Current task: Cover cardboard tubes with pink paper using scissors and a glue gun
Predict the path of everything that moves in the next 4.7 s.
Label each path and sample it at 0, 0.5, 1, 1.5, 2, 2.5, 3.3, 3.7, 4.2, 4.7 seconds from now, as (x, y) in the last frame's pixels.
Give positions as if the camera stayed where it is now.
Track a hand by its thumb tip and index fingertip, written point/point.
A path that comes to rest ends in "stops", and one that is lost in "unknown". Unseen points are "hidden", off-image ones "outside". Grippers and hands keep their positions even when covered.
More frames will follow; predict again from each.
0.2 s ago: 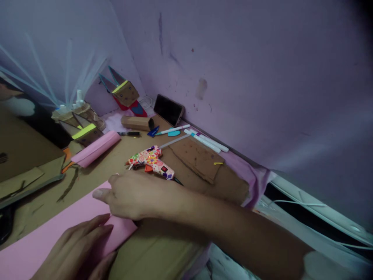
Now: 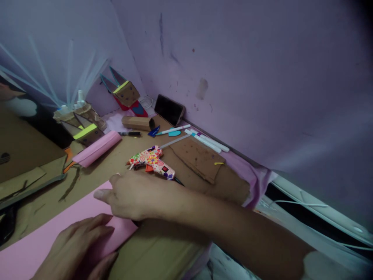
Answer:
pink paper sheet: (73, 219) (70, 217) (59, 222) (26, 255) (34, 251) (31, 246) (38, 254) (67, 256) (80, 253) (80, 244)
cardboard tube: hidden hidden hidden hidden (79, 269) (90, 249) (84, 265) outside outside outside
right hand: (107, 205)/(101, 204) (107, 203)/(95, 206) (110, 207)/(106, 208) (128, 236)/(112, 243) (127, 235)/(109, 241) (114, 232)/(108, 233) (131, 230)/(136, 190) outside/(107, 236) (129, 271)/(126, 245) (118, 263)/(129, 244)

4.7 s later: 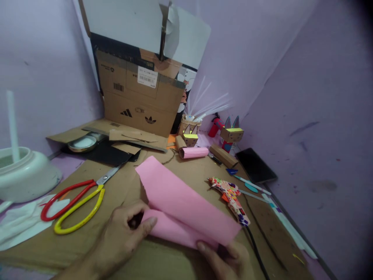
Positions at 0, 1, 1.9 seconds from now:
pink paper sheet: (181, 202) (166, 205) (171, 206)
cardboard tube: (177, 231) (179, 245) (174, 247)
left hand: (154, 214)/(149, 221) (194, 252)/(201, 246) (201, 263)/(203, 245)
right hand: (200, 239)/(200, 233) (212, 217)/(205, 225) (216, 211)/(213, 227)

